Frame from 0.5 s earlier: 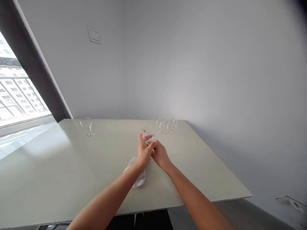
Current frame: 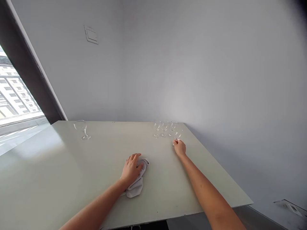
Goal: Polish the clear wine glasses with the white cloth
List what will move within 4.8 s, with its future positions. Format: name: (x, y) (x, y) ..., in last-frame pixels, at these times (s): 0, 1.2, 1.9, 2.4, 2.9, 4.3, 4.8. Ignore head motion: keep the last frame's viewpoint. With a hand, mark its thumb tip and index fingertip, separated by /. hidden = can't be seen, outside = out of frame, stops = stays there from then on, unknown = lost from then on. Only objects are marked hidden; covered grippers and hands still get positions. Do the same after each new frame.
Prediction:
white cloth: (136, 181) (129, 183) (131, 178) (135, 180) (148, 182) (146, 186) (146, 194)
clear wine glass: (177, 135) (172, 129) stops
clear wine glass: (82, 130) (82, 130) (94, 136) (103, 141) (126, 149) (139, 179) (140, 186)
left hand: (140, 164)/(141, 155) (91, 143)/(84, 141) unknown
right hand: (174, 141)/(174, 143) (138, 166)/(137, 166) (129, 182)/(132, 173) (136, 165)/(138, 166) (159, 164)/(156, 163) (145, 183)/(144, 185) (146, 194)/(147, 198)

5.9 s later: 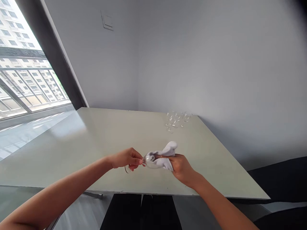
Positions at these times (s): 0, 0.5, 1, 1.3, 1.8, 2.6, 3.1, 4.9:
white cloth: (164, 158) (157, 148) (159, 145) (157, 148) (149, 166) (154, 162) (152, 171) (152, 171)
clear wine glass: (151, 160) (152, 157) (156, 145) (162, 136) (146, 144) (142, 137) (138, 135) (182, 125)
left hand: (144, 161)/(143, 167) (148, 161)/(144, 162) (150, 151)/(152, 141) (152, 151)/(155, 141) (151, 143)/(146, 134) (144, 133)/(142, 132) (147, 138)/(135, 128) unknown
right hand: (167, 163)/(160, 159) (155, 158)/(148, 150) (162, 146)/(157, 141) (156, 149)/(151, 147) (155, 151)/(152, 155) (162, 146)/(155, 147) (156, 152)/(156, 152) (179, 131)/(180, 131)

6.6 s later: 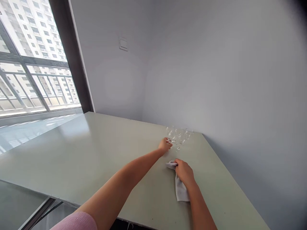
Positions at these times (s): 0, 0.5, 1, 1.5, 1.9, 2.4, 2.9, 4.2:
white cloth: (180, 184) (174, 180) (173, 174) (176, 178) (178, 178) (179, 179) (175, 180) (170, 175)
clear wine glass: (145, 130) (131, 128) (101, 125) stops
clear wine glass: (176, 135) (176, 135) (176, 135) (176, 135) (169, 133) (151, 129) (98, 129) (95, 129)
right hand: (180, 167)/(175, 167) (178, 168)/(174, 168) (177, 166)/(174, 166) (177, 165)/(172, 165) (178, 164)/(172, 164) (178, 164)/(172, 164) (177, 166)/(173, 165) (177, 147)/(179, 146)

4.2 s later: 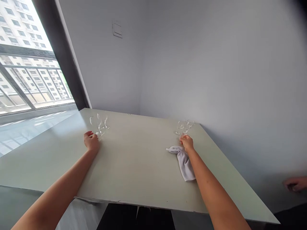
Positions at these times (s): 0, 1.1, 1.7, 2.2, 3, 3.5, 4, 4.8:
clear wine glass: (189, 128) (189, 128) (189, 128) (189, 128) (189, 128) (189, 128) (189, 128) (160, 130)
clear wine glass: (185, 134) (93, 133) (91, 130) stops
clear wine glass: (180, 128) (180, 128) (180, 128) (177, 128) (127, 145) (82, 143) (83, 138) (83, 139)
left hand: (95, 135)/(92, 131) (100, 135)/(102, 138) (95, 135)/(94, 133) (93, 137)/(94, 134) (133, 154)/(134, 150) (90, 144)/(90, 144) (90, 143)/(90, 143) (79, 152)/(81, 147)
right hand: (180, 137)/(181, 136) (142, 155)/(141, 155) (173, 132)/(175, 131) (171, 129)/(174, 129) (128, 155)/(128, 144) (167, 143)/(165, 140) (188, 137)/(189, 134) (155, 138)/(156, 135)

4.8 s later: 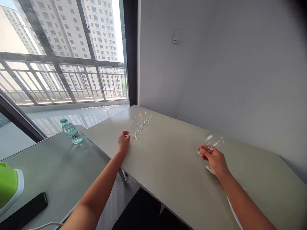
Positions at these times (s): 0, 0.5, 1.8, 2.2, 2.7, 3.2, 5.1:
white cloth: (229, 201) (229, 201) (199, 168) (166, 137) (237, 147) (287, 184) (216, 178)
clear wine glass: (211, 143) (160, 156) (128, 135) stops
left hand: (130, 137)/(132, 134) (161, 164)/(161, 162) (138, 153)/(135, 149) (158, 165)/(155, 157) (159, 168)/(157, 161) (160, 170)/(160, 163) (158, 145)/(159, 140)
right hand: (200, 149)/(201, 147) (159, 168)/(158, 158) (192, 179)/(190, 166) (161, 145)/(160, 138) (227, 148)/(227, 144) (267, 180)/(272, 178) (205, 169)/(204, 165)

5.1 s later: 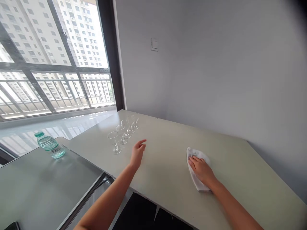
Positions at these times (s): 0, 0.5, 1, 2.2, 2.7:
white cloth: (198, 167) (185, 167) (185, 165) hidden (188, 168)
clear wine glass: (135, 122) (135, 122) (142, 122) (172, 142) (189, 151)
right hand: (189, 161)/(189, 158) (182, 161)/(179, 157) (181, 161)/(178, 157) unknown

